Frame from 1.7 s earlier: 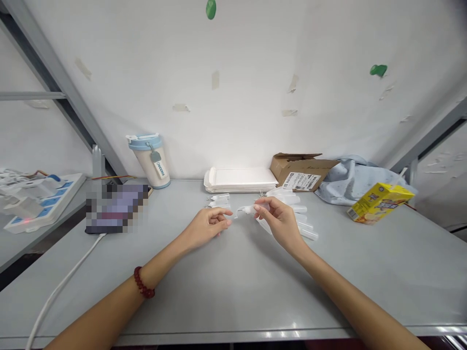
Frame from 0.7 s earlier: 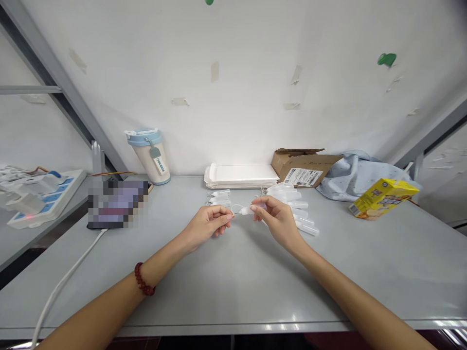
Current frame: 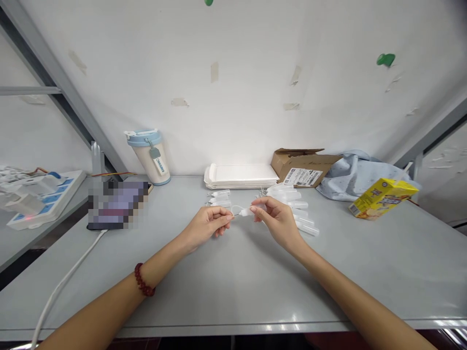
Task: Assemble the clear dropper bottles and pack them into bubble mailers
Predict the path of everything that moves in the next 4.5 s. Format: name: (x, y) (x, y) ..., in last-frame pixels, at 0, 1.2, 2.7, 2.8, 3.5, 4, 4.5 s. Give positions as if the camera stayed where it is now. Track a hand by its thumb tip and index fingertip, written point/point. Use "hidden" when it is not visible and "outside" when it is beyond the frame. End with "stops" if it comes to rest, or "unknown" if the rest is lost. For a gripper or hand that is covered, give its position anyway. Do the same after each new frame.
clear dropper bottle: (250, 212) (246, 216) (224, 209) (223, 208) (219, 209) stops
clear dropper bottle: (266, 220) (266, 220) (266, 220) (266, 220) (259, 220) (256, 212) (249, 216)
left hand: (234, 216)/(232, 223) (234, 219)/(231, 226) (217, 212)/(214, 219) (215, 212)/(211, 218) (209, 207)/(207, 209) (219, 209)/(219, 205) (229, 212)/(230, 219)
right hand: (253, 206)/(252, 206) (248, 212)/(247, 214) (260, 205)/(263, 206) (262, 208)/(264, 209) (257, 220)/(258, 218) (253, 212)/(250, 216) (249, 213)/(247, 223)

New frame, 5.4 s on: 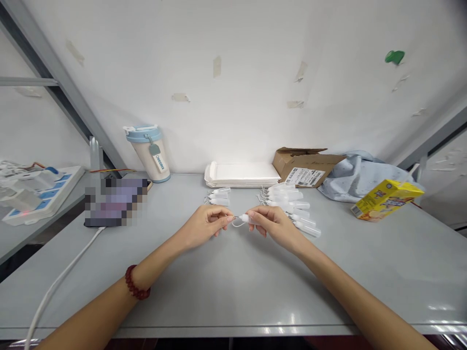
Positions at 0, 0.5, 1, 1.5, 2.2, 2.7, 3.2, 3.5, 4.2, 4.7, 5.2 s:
clear dropper bottle: (251, 219) (250, 223) (248, 228) (248, 230) (248, 225) (246, 229) (219, 213) stops
clear dropper bottle: hidden hidden hidden hidden hidden hidden hidden hidden (270, 218) (259, 232) (255, 229)
left hand: (234, 217)/(235, 225) (234, 224)/(236, 231) (235, 228)/(237, 238) (235, 230)/(237, 239) (236, 224)/(234, 233) (236, 227)/(232, 236) (214, 200)/(206, 211) (212, 200)/(206, 206) (221, 214)/(221, 209) (236, 225)/(240, 221) (236, 222)/(241, 229)
right hand: (249, 213)/(249, 228) (249, 217)/(249, 231) (246, 221)/(245, 234) (244, 223)/(242, 235) (245, 217)/(253, 233) (242, 221)/(241, 233) (264, 209)/(263, 206) (267, 215)/(268, 211) (273, 220)/(268, 218) (250, 222)/(246, 229) (247, 220)/(245, 230)

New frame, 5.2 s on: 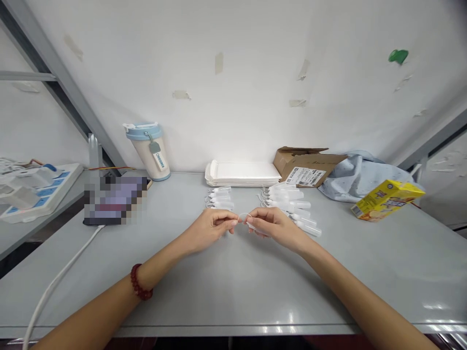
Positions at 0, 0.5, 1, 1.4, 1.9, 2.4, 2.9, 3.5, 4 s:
clear dropper bottle: (256, 227) (255, 227) (255, 227) (253, 228) (250, 228) (253, 226) (249, 217) stops
left hand: (236, 221)/(241, 228) (239, 223)/(242, 228) (239, 223)/(242, 228) (239, 224)/(242, 231) (242, 229)/(244, 239) (241, 224)/(242, 230) (233, 214)/(232, 225) (235, 218)/(232, 230) (231, 206)/(233, 223)
right hand: (248, 218)/(246, 228) (247, 220)/(246, 225) (247, 220)/(246, 226) (246, 220)/(246, 226) (242, 225)/(244, 227) (246, 219)/(247, 223) (248, 219)/(242, 221) (245, 225)/(240, 221) (244, 223)/(240, 217)

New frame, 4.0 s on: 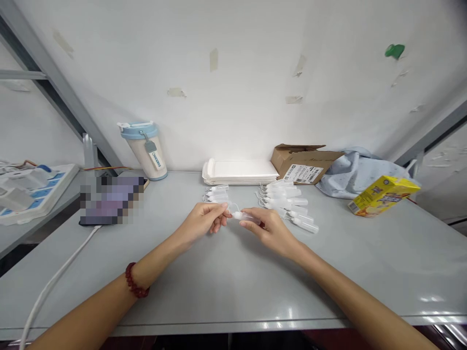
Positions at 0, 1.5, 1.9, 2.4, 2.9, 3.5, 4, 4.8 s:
clear dropper bottle: (244, 216) (218, 209) stops
clear dropper bottle: hidden (275, 201) (270, 197) (251, 213) (250, 217) stops
left hand: (228, 205)/(230, 221) (206, 189)/(206, 183) (214, 196)/(214, 189) (233, 219)/(237, 222) (234, 218)/(235, 220) (234, 219)/(235, 220) stops
right hand: (241, 221)/(237, 215) (275, 206)/(276, 201) (266, 195)/(263, 199) (251, 204)/(246, 213) (249, 208)/(251, 222) (249, 208)/(250, 222) (251, 208)/(251, 222) (248, 211)/(248, 222)

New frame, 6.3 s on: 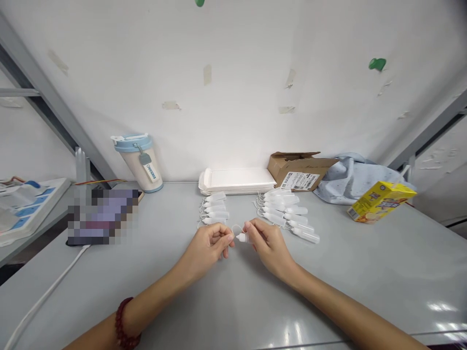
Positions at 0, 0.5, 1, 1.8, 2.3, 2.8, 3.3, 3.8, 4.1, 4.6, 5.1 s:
clear dropper bottle: (247, 237) (247, 235) (247, 243) (217, 201) (217, 199) hidden hidden hidden hidden hidden hidden
clear dropper bottle: hidden hidden hidden hidden hidden (265, 222) (250, 233) stops
left hand: (235, 234)/(232, 243) (235, 236)/(233, 244) (237, 244)/(235, 253) (207, 206)/(205, 208) (197, 201)/(199, 199) (218, 220)/(223, 218) (230, 226)/(234, 224) (231, 230)/(234, 233) (232, 229)/(237, 234) stops
right hand: (246, 223)/(246, 239) (245, 222)/(246, 237) (243, 225)/(247, 243) (261, 213)/(262, 216) (274, 221)/(274, 214) (266, 224)/(263, 222) (248, 234)/(245, 238) (251, 228)/(247, 235) stops

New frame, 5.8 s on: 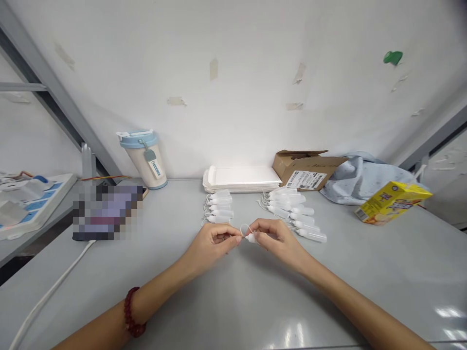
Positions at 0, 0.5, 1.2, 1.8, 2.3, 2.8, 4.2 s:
clear dropper bottle: (256, 238) (258, 246) (256, 236) (250, 235) (222, 204) (223, 205) hidden
clear dropper bottle: hidden hidden hidden hidden hidden (277, 210) (258, 222)
left hand: (242, 238)/(245, 244) (244, 246)/(244, 255) (240, 228)/(241, 243) (236, 228)/(234, 241) (212, 203)/(210, 214) (208, 204)/(208, 206) (232, 226)/(236, 230)
right hand: (256, 235)/(249, 241) (257, 238)/(250, 246) (255, 226)/(253, 239) (250, 231)/(246, 237) (278, 206)/(272, 207) (280, 211)/(275, 210) (248, 223)/(250, 224)

